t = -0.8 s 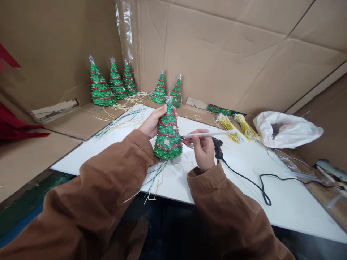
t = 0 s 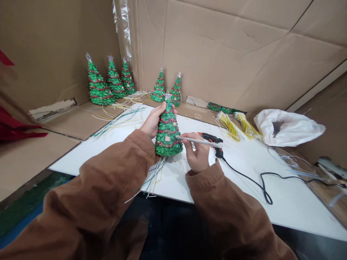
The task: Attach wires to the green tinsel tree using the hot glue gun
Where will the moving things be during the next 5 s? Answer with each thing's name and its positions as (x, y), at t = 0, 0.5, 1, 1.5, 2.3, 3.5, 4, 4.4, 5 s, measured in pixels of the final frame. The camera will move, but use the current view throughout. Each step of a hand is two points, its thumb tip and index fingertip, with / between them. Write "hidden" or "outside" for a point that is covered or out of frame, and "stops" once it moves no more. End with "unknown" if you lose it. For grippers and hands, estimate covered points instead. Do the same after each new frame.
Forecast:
white pen-shaped craft tool: (200, 142) (197, 143) (197, 146) (196, 147) (195, 147) (194, 147) (195, 147) (192, 147) (192, 131)
right hand: (185, 139)/(179, 140) (182, 140)/(176, 139) (181, 140)/(176, 140) (181, 141)/(176, 140) (181, 141)/(176, 139) (181, 141)/(176, 139) (181, 142)/(176, 139) (181, 142)/(176, 138) (191, 135)/(190, 137)

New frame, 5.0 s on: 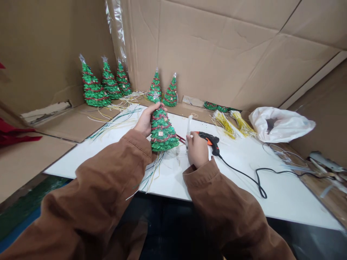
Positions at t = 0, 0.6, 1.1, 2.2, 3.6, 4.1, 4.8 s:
green miniature Christmas tree: (162, 129) (162, 135) (171, 133) (167, 132) (170, 131) (171, 133) (171, 134)
yellow wire with white tip: hidden hidden hidden hidden (165, 93) (170, 112) (207, 108)
left hand: (161, 103)/(164, 106) (159, 106)/(167, 107) (166, 104)/(177, 109) (143, 113)/(144, 112) (162, 103)/(164, 109) (174, 115)/(174, 122) (180, 123)/(180, 128)
right hand: (188, 134)/(187, 137) (169, 147)/(172, 129) (166, 151)/(178, 132) (166, 148)/(175, 130) (168, 143)/(177, 129) (170, 142)/(182, 125) (210, 106)/(205, 109)

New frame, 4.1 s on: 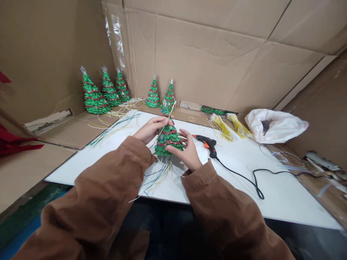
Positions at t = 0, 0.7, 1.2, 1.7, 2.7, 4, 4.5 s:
yellow wire with white tip: (168, 118) (201, 114) (209, 110) (205, 105) (203, 118) (166, 113) (167, 111)
left hand: (171, 121)/(171, 127) (177, 129)/(177, 133) (176, 126)/(174, 132) (175, 125)/(173, 129) (175, 125)/(176, 126) (167, 126)/(166, 124) (169, 126)/(166, 124)
right hand: (168, 147)/(179, 130) (204, 111)/(200, 114) (187, 119)/(184, 122) (182, 129)/(183, 136) (182, 131)/(174, 130) (163, 142)/(162, 145) (165, 144)/(164, 148)

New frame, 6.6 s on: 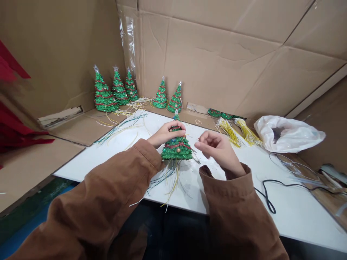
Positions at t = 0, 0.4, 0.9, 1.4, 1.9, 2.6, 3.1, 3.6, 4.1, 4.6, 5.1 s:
black and orange hot glue gun: (219, 149) (219, 149) (219, 149) (219, 149) (219, 149) (219, 149) (219, 149) (213, 146) (214, 141) (223, 134) (212, 138)
right hand: (191, 148)/(195, 148) (188, 138)/(185, 139) (185, 140)/(186, 137) (188, 139)/(184, 139) (186, 139)/(183, 139) (187, 135)/(187, 140) (184, 138)/(185, 139) (210, 143)/(220, 149) (209, 142)/(215, 150) (214, 140)/(218, 142) (209, 142)/(212, 138)

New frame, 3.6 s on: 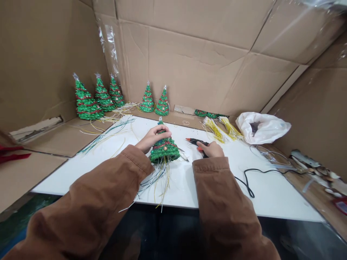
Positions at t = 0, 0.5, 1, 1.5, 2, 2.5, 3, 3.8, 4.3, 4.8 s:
black and orange hot glue gun: (201, 145) (200, 141) (206, 133) (197, 138) (197, 138) (196, 138) (197, 138) (196, 138) (197, 139) (209, 133)
right hand: (198, 143)/(207, 148) (197, 142)/(203, 149) (199, 140)/(203, 141) (195, 142)/(198, 138) (195, 142)/(197, 140) (195, 142)/(197, 140) (196, 142)/(197, 139) (196, 142)/(199, 140) (195, 142)/(198, 140) (204, 139)/(208, 141)

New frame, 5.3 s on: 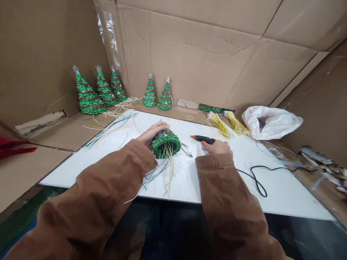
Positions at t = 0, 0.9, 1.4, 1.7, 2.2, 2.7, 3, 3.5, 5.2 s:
green miniature Christmas tree: (165, 141) (170, 142) (170, 143) (169, 143) (169, 144) (170, 145) (170, 145) (170, 146) (167, 158)
yellow wire with white tip: (171, 170) (164, 183) (164, 185) (164, 186) (164, 187) (164, 185) (167, 186) (171, 186) hidden
left hand: (172, 127)/(169, 128) (174, 130)/(171, 129) (174, 132)/(171, 131) (175, 133)/(170, 131) (174, 134)/(169, 131) (173, 135)/(169, 132) (174, 135)/(169, 132) (174, 135)/(168, 132) (157, 155)/(166, 143)
right hand: (203, 141)/(210, 145) (170, 147)/(169, 152) (168, 149)/(168, 155) (168, 150)/(167, 155) (167, 150)/(166, 157) (168, 152)/(168, 159) (169, 152)/(168, 159) (169, 154)/(170, 160) (173, 170)/(171, 178)

